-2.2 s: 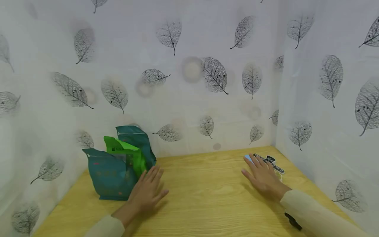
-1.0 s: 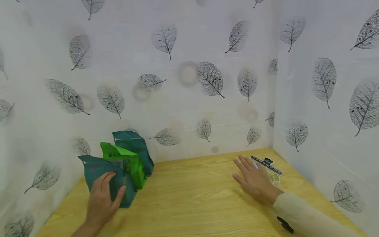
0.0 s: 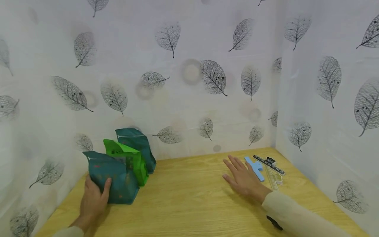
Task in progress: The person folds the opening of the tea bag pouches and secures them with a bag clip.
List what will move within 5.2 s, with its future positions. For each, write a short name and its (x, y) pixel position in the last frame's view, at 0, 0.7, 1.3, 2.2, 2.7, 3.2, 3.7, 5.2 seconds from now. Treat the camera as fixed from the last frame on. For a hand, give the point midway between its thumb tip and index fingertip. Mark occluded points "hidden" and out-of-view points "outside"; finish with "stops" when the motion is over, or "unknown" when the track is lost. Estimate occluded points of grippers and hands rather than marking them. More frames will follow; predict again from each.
dark teal tea pouch: (113, 178) (120, 179) (128, 179) (145, 178) (151, 178) (160, 179) (168, 177) (192, 177)
left hand: (96, 177) (105, 178) (114, 178) (131, 180) (138, 179) (147, 179) (156, 178) (181, 180)
right hand: (224, 168) (225, 167) (225, 165) (219, 166) (215, 167) (211, 169) (205, 171) (208, 171)

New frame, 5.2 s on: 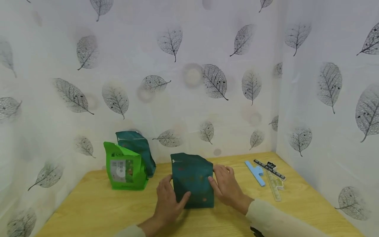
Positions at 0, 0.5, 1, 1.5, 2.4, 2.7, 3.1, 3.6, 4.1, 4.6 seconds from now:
left hand: (181, 184) (178, 177) (176, 159) (189, 147) (196, 157) (196, 162) (196, 163) (193, 163) (190, 161) (189, 160)
right hand: (209, 175) (210, 173) (211, 163) (209, 152) (206, 160) (205, 163) (204, 166) stops

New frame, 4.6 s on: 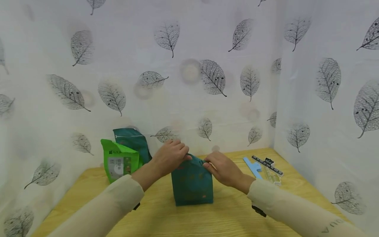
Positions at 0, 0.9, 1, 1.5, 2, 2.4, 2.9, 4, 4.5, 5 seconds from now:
white and gold bag clip: (272, 177) (272, 177) (272, 177) (272, 177) (273, 184) (275, 183) (273, 173) (244, 163) (233, 164) (231, 171)
right hand: (204, 165) (253, 157) (258, 158) (276, 176) (277, 179) (277, 176) (273, 166) (242, 154) (232, 158) (229, 163)

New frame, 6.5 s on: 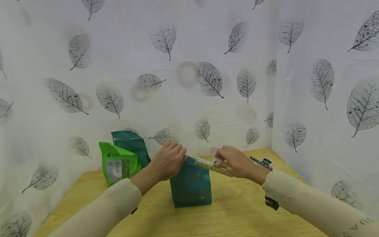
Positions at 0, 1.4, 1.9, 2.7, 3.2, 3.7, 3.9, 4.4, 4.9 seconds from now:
white and gold bag clip: (213, 167) (205, 164) (202, 163) (198, 161) stops
left hand: (183, 158) (187, 161) (187, 161) (186, 159) (185, 157) (180, 156) (179, 157) (174, 163) (177, 173)
right hand: (216, 163) (208, 161) (205, 160) (198, 158) (198, 160) (204, 168) (204, 169) (205, 180) (205, 181)

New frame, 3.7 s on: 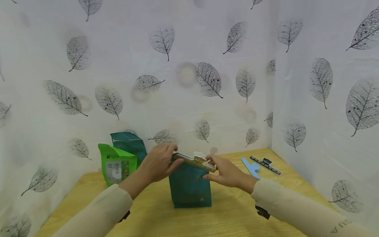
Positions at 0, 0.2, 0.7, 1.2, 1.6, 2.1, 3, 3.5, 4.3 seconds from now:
dark teal tea pouch: (191, 183) (191, 183) (190, 182) (190, 182) (190, 182) (195, 180) (208, 170) (215, 166) (220, 163)
white and gold bag clip: (197, 162) (197, 162) (197, 162) (197, 162) (197, 162) (201, 161) (215, 153) (222, 150) (227, 148)
left hand: (179, 157) (178, 158) (173, 163) (177, 174) (177, 180) (177, 182) (165, 178) (160, 179) (152, 182)
right hand: (203, 168) (203, 170) (204, 180) (204, 182) (205, 183) (208, 182) (221, 176) (229, 173) (235, 171)

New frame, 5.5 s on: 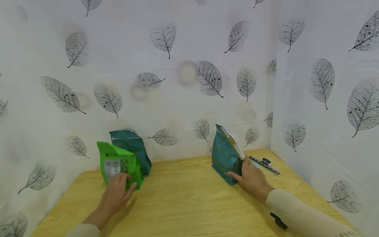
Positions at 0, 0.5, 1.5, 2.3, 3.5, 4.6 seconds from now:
dark teal tea pouch: (226, 157) (228, 153) (233, 147) stops
bright green tea pouch: (120, 166) (120, 166) (120, 167) (126, 173) (142, 177) (161, 177)
white and gold bag clip: (232, 142) (233, 139) (238, 134) stops
left hand: (132, 182) (120, 178) (106, 174) (116, 177) (135, 179) (154, 179)
right hand: (237, 164) (238, 161) (241, 155) (245, 164) (237, 167) (226, 167)

